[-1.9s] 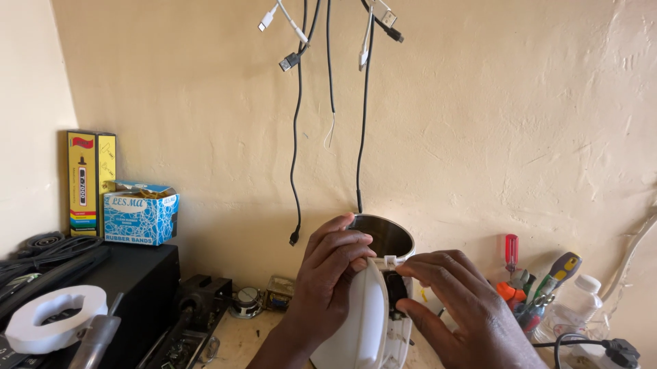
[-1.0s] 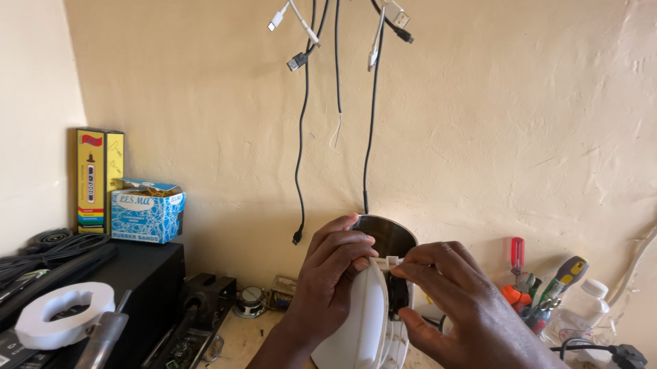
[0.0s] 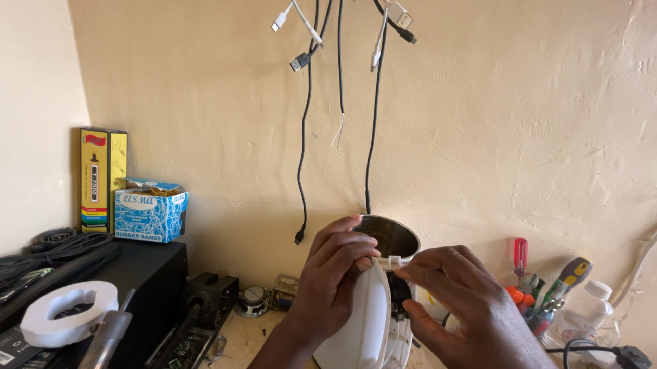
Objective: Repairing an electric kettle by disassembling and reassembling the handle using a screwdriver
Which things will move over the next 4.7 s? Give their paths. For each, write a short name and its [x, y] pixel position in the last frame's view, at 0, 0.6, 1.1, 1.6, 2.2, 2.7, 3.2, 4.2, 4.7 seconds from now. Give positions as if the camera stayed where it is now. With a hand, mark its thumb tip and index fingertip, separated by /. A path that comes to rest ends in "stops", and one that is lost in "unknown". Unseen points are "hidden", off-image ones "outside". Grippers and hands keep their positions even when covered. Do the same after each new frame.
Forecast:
left hand: [362, 258]/[377, 249] [363, 259]/[379, 252] [366, 256]/[381, 249] [367, 257]/[383, 245] [357, 252]/[375, 240] [350, 248]/[364, 236] [280, 284]/[286, 292] [316, 257]/[317, 252] [337, 244]/[337, 237]
right hand: [402, 297]/[394, 270] [402, 299]/[409, 293] [401, 306]/[402, 283] [401, 307]/[404, 279] [415, 315]/[408, 280] [430, 324]/[397, 272] [448, 293]/[438, 273] [537, 282]/[526, 280] [556, 264]/[550, 260]

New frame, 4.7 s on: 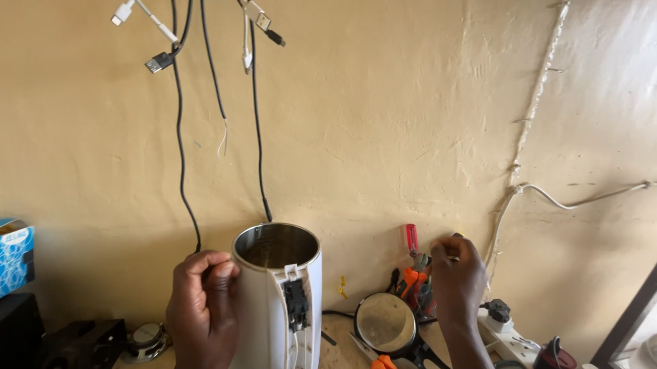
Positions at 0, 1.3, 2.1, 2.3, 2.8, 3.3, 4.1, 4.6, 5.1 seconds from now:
long red-handled screwdriver: [413, 253] [386, 219] [386, 230] [386, 230] [385, 231] [380, 232] [413, 217] [406, 252] [397, 263]
small screw: hidden [269, 273] [268, 270] [268, 270] [266, 269] [266, 275] [294, 262] [294, 317] [291, 320]
left hand: [223, 266]/[224, 258] [259, 274]/[267, 267] [260, 272]/[266, 267] [260, 272]/[264, 269] [256, 271]/[264, 266] [263, 276]/[262, 270] [263, 280]/[269, 262] [273, 295]/[278, 269] [275, 295]/[277, 270]
right hand: [437, 247]/[434, 243] [421, 190]/[453, 163] [425, 208]/[456, 173] [423, 209]/[455, 175] [425, 210]/[455, 178] [415, 213]/[449, 179] [463, 186]/[433, 205] [432, 227]/[412, 237] [420, 241]/[401, 248]

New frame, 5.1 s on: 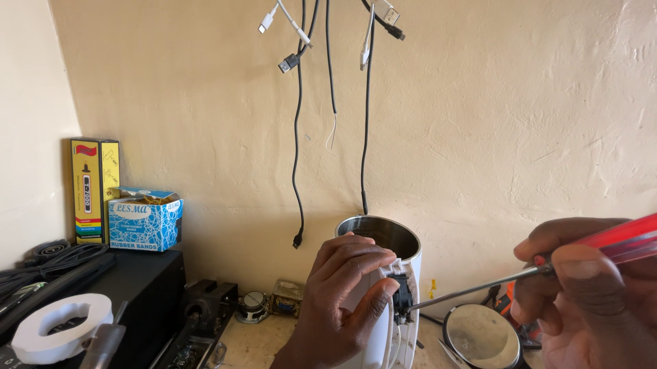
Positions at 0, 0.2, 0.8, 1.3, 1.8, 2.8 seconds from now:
white electric kettle: [375, 301] [374, 301] [374, 301] [370, 302] [367, 306] [360, 316]
long red-handled screwdriver: [539, 270] [538, 271] [537, 277] [510, 265] [503, 243] [489, 233]
left hand: [393, 282]/[394, 259] [393, 284]/[394, 259] [392, 282]/[394, 260] [408, 298]/[414, 281] [394, 351]/[404, 256] outside/[404, 237]
right hand: [572, 249]/[538, 254] [571, 250]/[537, 256] [571, 262]/[546, 268] [575, 257]/[596, 185] [554, 209]/[553, 160] [496, 176]/[511, 170]

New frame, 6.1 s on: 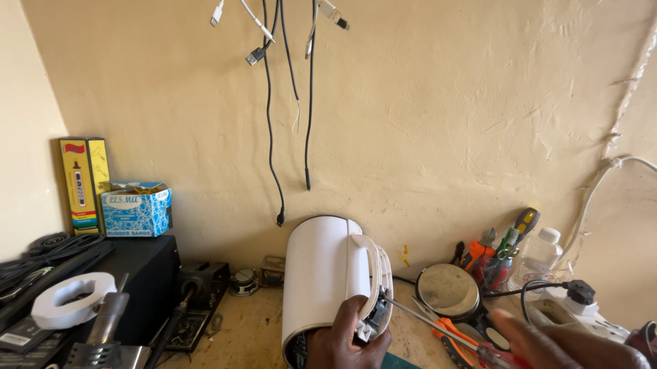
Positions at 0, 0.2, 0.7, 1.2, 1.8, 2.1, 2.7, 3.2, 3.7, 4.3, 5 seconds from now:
white electric kettle: [328, 287] [328, 290] [326, 290] [324, 289] [307, 277] [317, 276] [322, 271] [324, 267] [322, 270] stops
long red-handled screwdriver: [457, 336] [464, 327] [463, 328] [463, 314] [428, 173] [408, 161] [433, 177] [438, 175] [434, 178] [439, 182] [436, 177]
left hand: [378, 327]/[371, 307] [379, 327]/[369, 307] [379, 327]/[367, 308] [374, 327]/[364, 307] [330, 237]/[344, 216] [352, 221]/[368, 212] [355, 225]/[378, 220] [354, 231]/[375, 218] [353, 227]/[366, 221] [350, 229]/[352, 217] [351, 229]/[352, 217]
right hand: [492, 363]/[491, 314] [499, 330]/[503, 295] [503, 312]/[490, 306] [478, 315]/[490, 275] [441, 152]/[437, 136] [415, 134]/[397, 114] [469, 159]/[433, 142] [457, 139]/[448, 143] [470, 141]/[442, 148] [455, 149]/[444, 157] [455, 153]/[439, 155]

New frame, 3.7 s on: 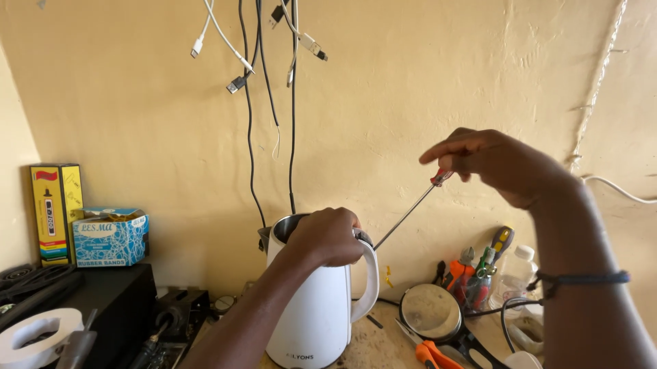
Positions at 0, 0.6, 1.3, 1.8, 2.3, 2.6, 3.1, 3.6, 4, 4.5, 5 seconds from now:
long red-handled screwdriver: [421, 199] [426, 203] [423, 198] [421, 197] [422, 202] [423, 206] [426, 210] [427, 205] [446, 194] [401, 250] [384, 308]
left hand: [344, 249]/[356, 242] [340, 251]/[342, 239] [341, 251]/[342, 239] [342, 252]/[342, 239] [345, 251]/[342, 243] [345, 251]/[342, 243] [346, 250]/[341, 239] [350, 252]/[357, 237] [338, 259]/[343, 252] [323, 286]/[344, 234] [308, 277]/[342, 264]
right hand: [454, 163]/[428, 169] [440, 170]/[430, 178] [441, 175]/[426, 177] [437, 179]/[426, 176] [439, 169]/[423, 172] [436, 171]/[429, 178] [440, 175]/[439, 180] [453, 187]/[443, 180] [472, 178]/[476, 161] [421, 243]/[424, 231] [391, 314]/[390, 312]

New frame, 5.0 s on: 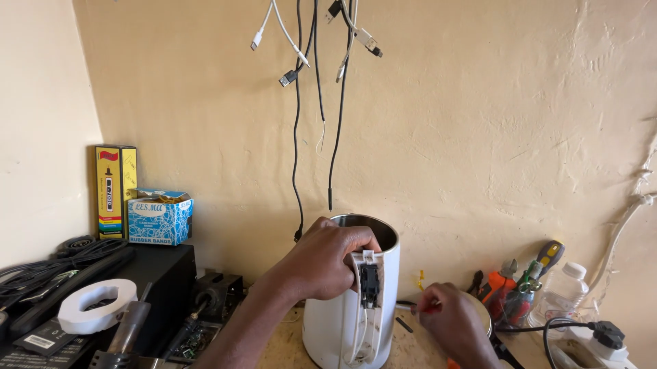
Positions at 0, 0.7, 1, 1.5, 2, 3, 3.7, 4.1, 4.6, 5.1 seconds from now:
long red-handled screwdriver: [415, 307] [421, 334] [421, 325] [415, 328] [416, 330] [416, 334] [421, 346] stops
round kettle lid: [470, 313] [470, 313] [470, 313] [470, 313] [470, 313] [470, 313] [470, 313] [470, 313] [470, 313] [446, 303]
left hand: [343, 269]/[378, 259] [342, 268]/[354, 262] [335, 265]/[352, 258] [326, 283]/[350, 278] [358, 254]/[362, 236] [366, 279]/[365, 241] [266, 266]/[267, 276] [292, 294]/[293, 289] [302, 297]/[304, 297] [304, 296]/[316, 262]
right hand: [421, 314]/[420, 312] [444, 350]/[434, 349] [426, 331]/[423, 356] [422, 342]/[419, 360] unknown

